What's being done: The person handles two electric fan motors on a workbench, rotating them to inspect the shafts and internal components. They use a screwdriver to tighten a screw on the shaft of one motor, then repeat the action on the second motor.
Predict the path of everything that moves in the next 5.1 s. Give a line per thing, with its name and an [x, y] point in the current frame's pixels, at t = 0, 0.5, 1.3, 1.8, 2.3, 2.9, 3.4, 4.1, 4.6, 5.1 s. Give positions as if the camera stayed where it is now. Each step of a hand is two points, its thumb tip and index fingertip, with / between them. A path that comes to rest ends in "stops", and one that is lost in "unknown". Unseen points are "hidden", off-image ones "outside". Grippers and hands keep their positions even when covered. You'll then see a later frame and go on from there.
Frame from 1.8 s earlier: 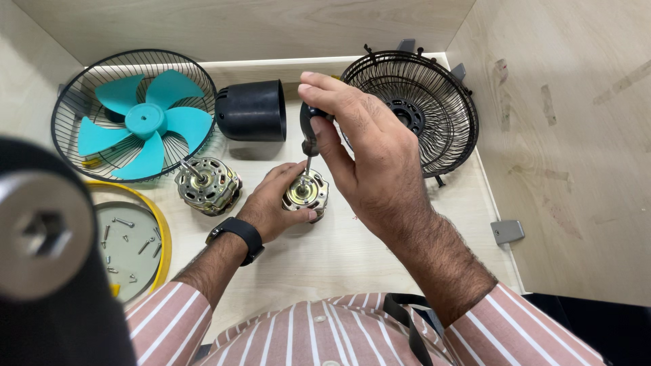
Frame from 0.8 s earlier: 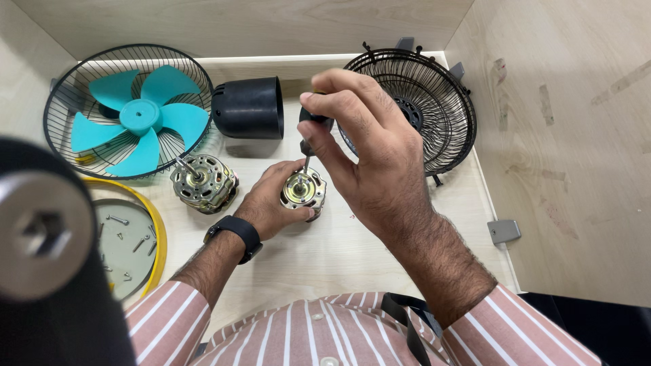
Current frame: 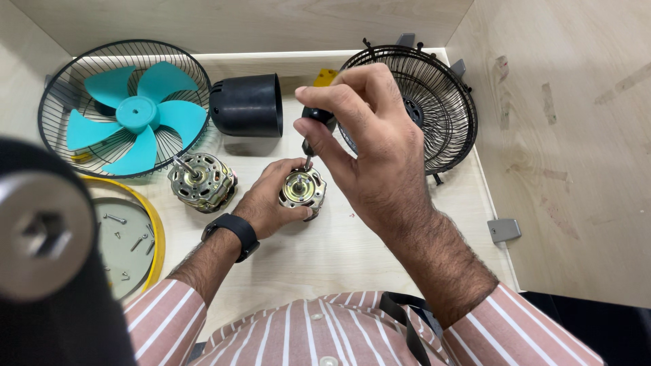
right hand: [301, 121]/[303, 90] [300, 121]/[300, 83] [306, 122]/[307, 99] [304, 122]/[302, 94] [310, 118]/[307, 84] [310, 122]/[309, 93] [318, 118]/[307, 81] [305, 124]/[312, 84] [324, 110]/[321, 90] [316, 122]/[306, 92]

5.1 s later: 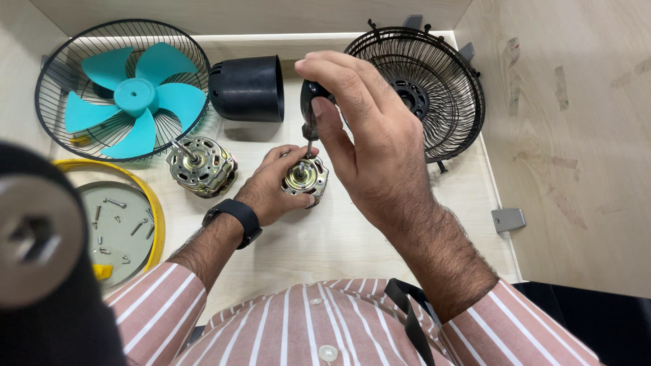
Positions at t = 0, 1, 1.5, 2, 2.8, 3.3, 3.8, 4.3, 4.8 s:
right hand: [316, 101]/[305, 67] [311, 95]/[313, 72] [316, 92]/[308, 62] [312, 98]/[301, 66] [324, 92]/[317, 60] [310, 102]/[310, 70] [308, 105]/[303, 65] [301, 100]/[303, 65] [318, 102]/[302, 60]

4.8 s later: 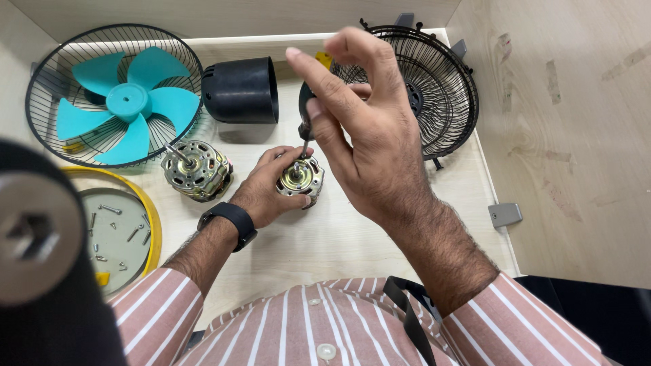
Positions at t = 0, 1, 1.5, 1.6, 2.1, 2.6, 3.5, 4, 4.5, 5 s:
black-handled screwdriver: [307, 115] [305, 115] [305, 113] [303, 115] [308, 113] [310, 110] [307, 118] [298, 115] [293, 118] [273, 120]
right hand: [310, 101]/[292, 60] [313, 106]/[300, 48] [310, 106]/[287, 64] [286, 110]/[278, 65] [293, 105]/[290, 58] [305, 97]/[283, 47] [291, 123]/[293, 63] [296, 102]/[286, 60] [298, 112]/[278, 75] [277, 126]/[253, 82]

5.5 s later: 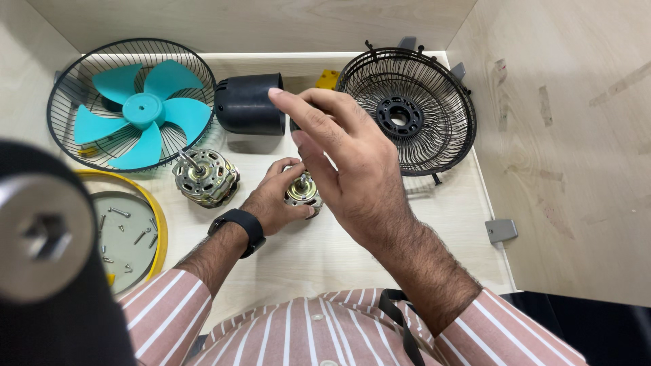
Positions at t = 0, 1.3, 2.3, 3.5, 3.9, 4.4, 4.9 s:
black-handled screwdriver: [296, 129] [297, 121] [313, 127] [313, 121] [309, 118] [315, 120] [309, 122]
right hand: [296, 136]/[278, 96] [295, 123]/[291, 91] [286, 132]/[307, 106] [286, 119]/[299, 81] [312, 112]/[303, 80] [308, 115]/[308, 76] [283, 127]/[293, 83]

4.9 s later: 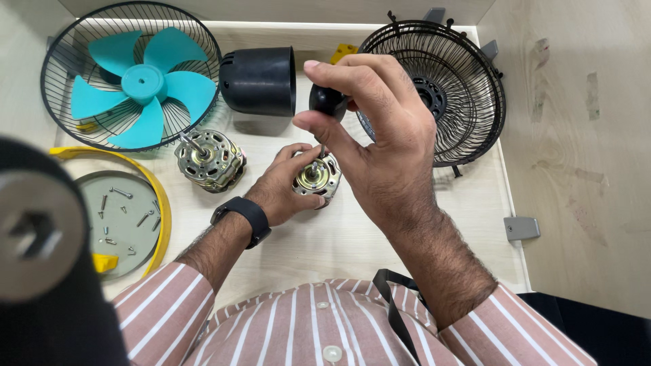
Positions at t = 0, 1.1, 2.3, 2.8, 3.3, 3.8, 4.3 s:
black-handled screwdriver: [325, 114] [333, 108] [325, 109] [319, 110] [328, 101] [317, 105] [336, 110]
right hand: [295, 118]/[310, 67] [315, 98]/[315, 58] [310, 102]/[313, 62] [322, 101]/[309, 65] [311, 102]/[328, 58] [312, 107]/[312, 51] [303, 118]/[344, 70]

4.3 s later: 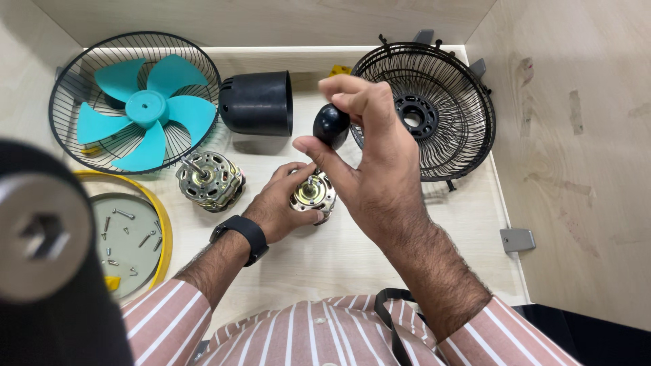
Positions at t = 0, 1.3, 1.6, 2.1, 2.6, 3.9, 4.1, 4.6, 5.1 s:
black-handled screwdriver: [329, 134] [332, 134] [320, 142] [336, 140] [312, 142] [337, 138] [333, 138] [336, 152] [337, 139]
metal fan motor with shaft: [312, 195] [316, 203] stops
left hand: [320, 220]/[315, 166] [321, 231]/[324, 175] [322, 231]/[327, 174] [323, 231]/[328, 172] [323, 232]/[323, 177] [326, 232]/[321, 175] [325, 234]/[324, 179] [323, 237]/[326, 178] [329, 213]/[308, 168]
right hand: [298, 142]/[335, 99] [301, 116]/[315, 102] [326, 131]/[305, 91] [310, 135]/[328, 102] [312, 135]/[296, 90] [293, 129]/[332, 102] [297, 138]/[331, 119] [345, 107]/[324, 136] [310, 135]/[320, 128]

